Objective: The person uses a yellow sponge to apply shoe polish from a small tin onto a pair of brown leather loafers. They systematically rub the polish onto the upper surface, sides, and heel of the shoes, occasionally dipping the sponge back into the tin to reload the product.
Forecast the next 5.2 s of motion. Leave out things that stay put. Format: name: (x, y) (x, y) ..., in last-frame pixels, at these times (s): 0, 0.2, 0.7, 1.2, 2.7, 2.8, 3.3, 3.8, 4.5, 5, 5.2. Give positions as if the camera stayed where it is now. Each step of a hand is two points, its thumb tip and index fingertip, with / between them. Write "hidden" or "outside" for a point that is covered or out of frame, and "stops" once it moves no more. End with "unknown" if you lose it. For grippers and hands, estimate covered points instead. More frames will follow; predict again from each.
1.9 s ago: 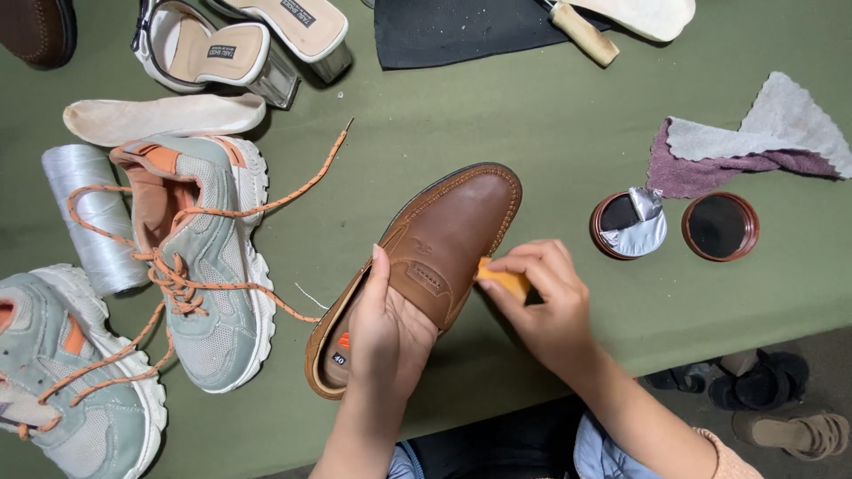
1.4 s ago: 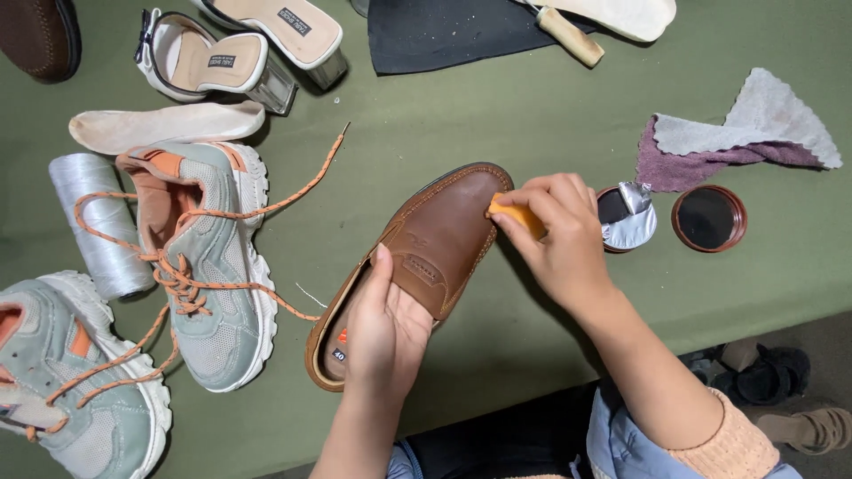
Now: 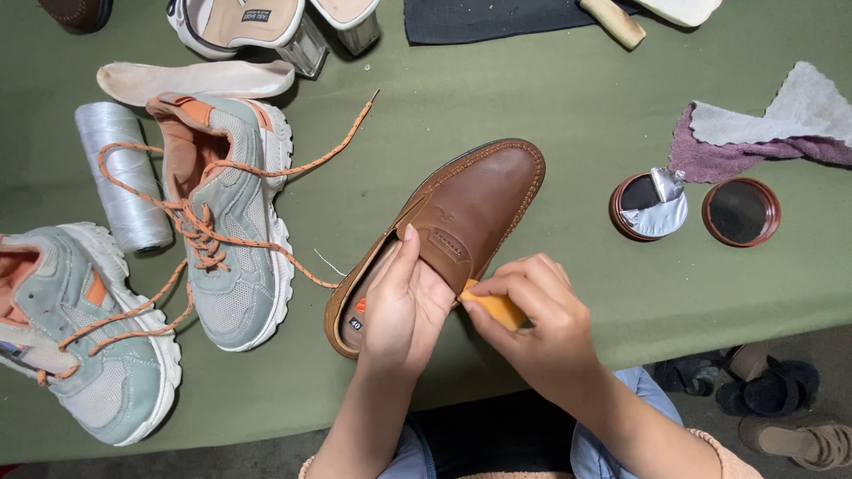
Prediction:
brown leather loafer: (443, 239) (443, 242) (444, 241) (443, 240) (442, 241) (442, 240) (470, 219) (475, 225) (474, 218) (483, 211) (481, 214)
yellow sponge: (495, 306) (502, 301) (494, 306) (517, 259) (494, 268) (479, 287) (668, 265) (632, 300) (528, 262) (531, 255) (547, 219)
left hand: (409, 224)/(449, 198) (413, 222)/(449, 199) (416, 218)/(450, 196) (417, 220)/(450, 199) (403, 207)/(454, 195) (402, 205)/(449, 194) (405, 194)/(454, 200) (513, 161)/(461, 190) (454, 274)/(422, 246) (493, 279)/(452, 237) (493, 281)/(450, 238)
right hand: (468, 298)/(477, 295) (474, 290)/(480, 287) (466, 299)/(472, 294) (498, 255)/(504, 246) (472, 264)/(472, 260) (454, 283)/(456, 283) (665, 241)/(682, 233) (620, 287)/(634, 275) (526, 245)/(530, 237) (513, 265)/(533, 230) (542, 224)/(553, 196)

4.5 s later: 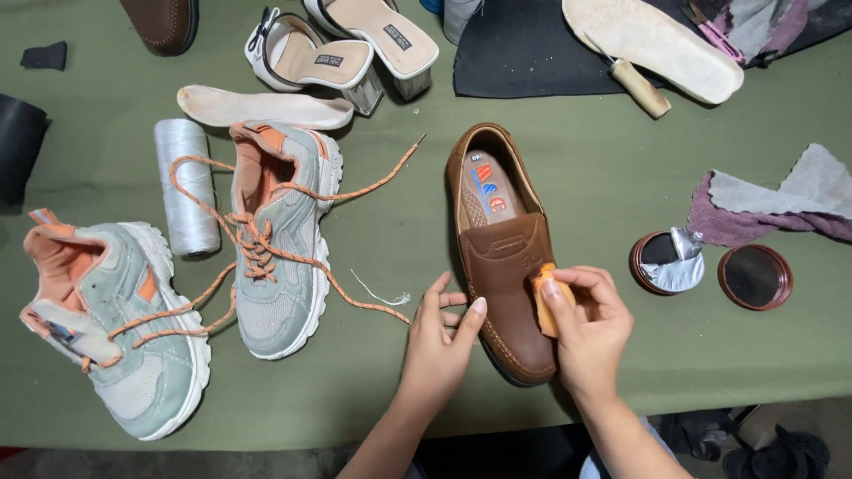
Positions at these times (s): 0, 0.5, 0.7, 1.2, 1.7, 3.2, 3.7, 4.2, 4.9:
yellow sponge: (550, 299) (553, 293) (572, 261) (566, 231) (563, 234) (708, 269) (681, 262) (699, 257) (554, 237)
left hand: (479, 304)/(448, 274) (515, 312)/(478, 269) (514, 315)/(476, 270) (528, 329)/(460, 251) stops
right hand: (549, 284)/(553, 277) (536, 301)/(557, 270) (566, 265)/(578, 241) (549, 231)/(564, 211) (549, 220)/(555, 215) (688, 257)/(692, 252) (661, 251)/(671, 244) (679, 246)/(683, 241) (538, 239)/(553, 219)

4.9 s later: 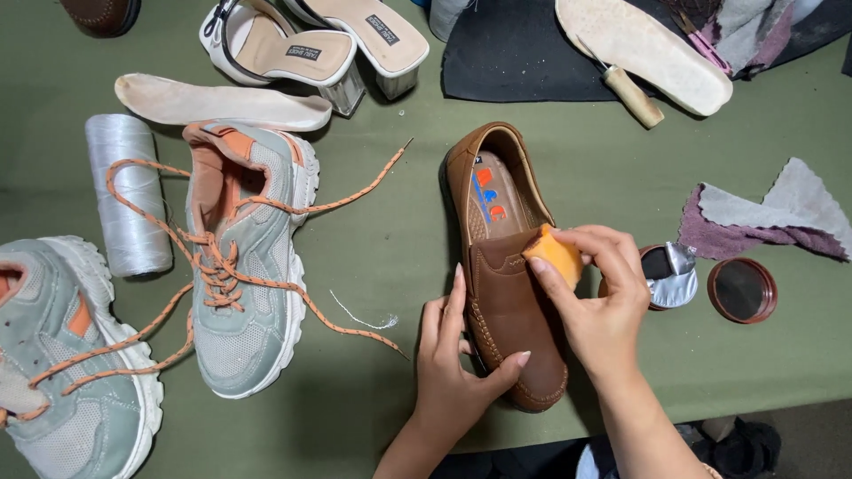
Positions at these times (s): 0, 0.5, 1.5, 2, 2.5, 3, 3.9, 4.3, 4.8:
yellow sponge: (555, 257) (561, 261) (546, 267) (567, 260) (559, 258) (570, 256) (510, 264) (638, 248) (577, 258)
left hand: (525, 356)/(458, 271) (525, 356)/(457, 271) (527, 357)/(459, 272) (527, 358)/(461, 273) (527, 361)/(463, 274) (527, 362)/(463, 275) (524, 361)/(466, 275) (524, 358)/(462, 273) (517, 340)/(454, 266)
right hand: (537, 258)/(554, 237) (547, 252)/(552, 243) (528, 257)/(542, 244) (550, 247)/(562, 237) (536, 244)/(543, 232) (546, 243)/(553, 232) (495, 254)/(502, 244) (624, 232)/(644, 213) (566, 260)/(593, 223)

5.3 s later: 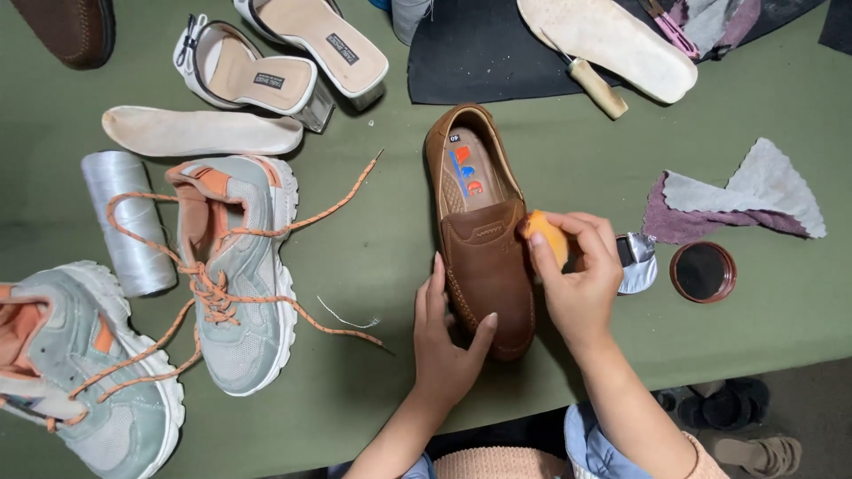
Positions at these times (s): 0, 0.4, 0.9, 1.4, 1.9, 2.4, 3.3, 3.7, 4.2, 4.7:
yellow sponge: (546, 238) (533, 234) (530, 229) (536, 235) (527, 232) (524, 227) (540, 233) (524, 223) (523, 217) (529, 218)
left hand: (492, 317)/(437, 258) (520, 343)/(438, 264) (516, 347)/(435, 263) stops
right hand: (540, 233)/(548, 219) (521, 227)/(528, 216) (510, 221)/(519, 211) (517, 219)/(523, 214) (509, 218)/(516, 213) (505, 211)/(512, 206) (518, 219)/(524, 213) (505, 207)/(508, 203) (503, 203)/(508, 199) (506, 208)/(517, 195)

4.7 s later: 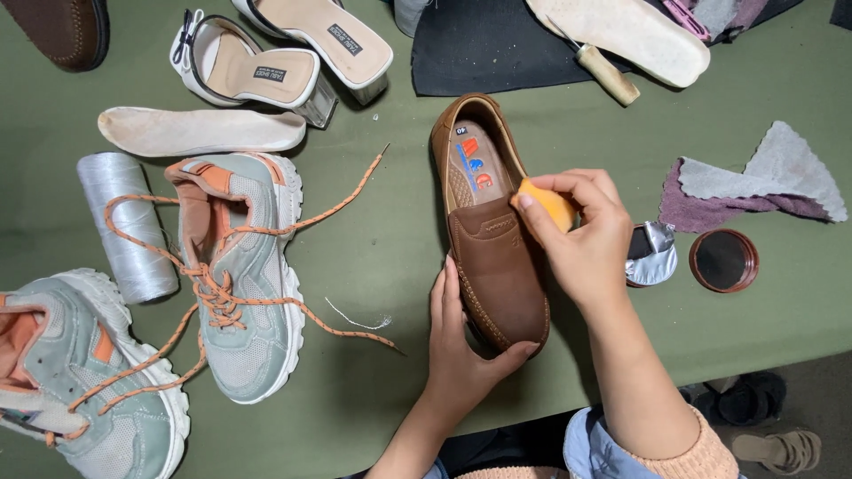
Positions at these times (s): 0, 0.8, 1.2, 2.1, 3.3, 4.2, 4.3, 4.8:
yellow sponge: (547, 208) (544, 210) (544, 213) (570, 205) (552, 210) (535, 213) (490, 225) (447, 231)
right hand: (522, 198)/(533, 184) (528, 194)/(530, 190) (527, 219)/(533, 188) (555, 215)/(559, 184) (540, 216)/(543, 198) (526, 220)/(528, 199) (491, 233)/(487, 220) (459, 244)/(447, 228)

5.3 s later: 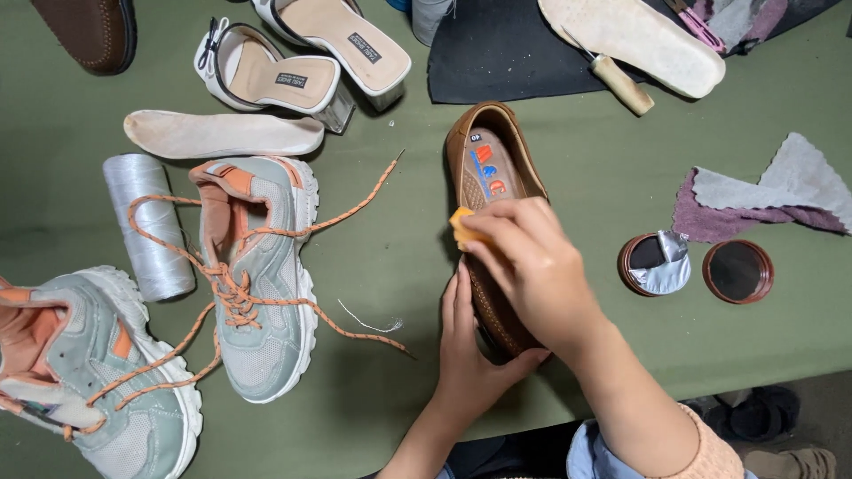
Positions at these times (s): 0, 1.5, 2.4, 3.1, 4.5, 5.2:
brown leather loafer: (495, 224) (507, 233) (509, 237) (510, 236) (512, 258) (498, 244)
yellow sponge: (467, 229) (654, 256) (680, 265) (711, 275) (663, 330) (674, 260)
left hand: (546, 351)/(463, 264) (543, 353)/(463, 265) (541, 348)/(463, 269) (543, 350)/(463, 268) (556, 375)/(539, 355) (533, 340)/(465, 290)
right hand: (470, 238)/(468, 220) (645, 262)/(651, 238) (657, 268)/(687, 233) (690, 272)/(724, 248) (724, 337)/(636, 300) (655, 268)/(676, 237)

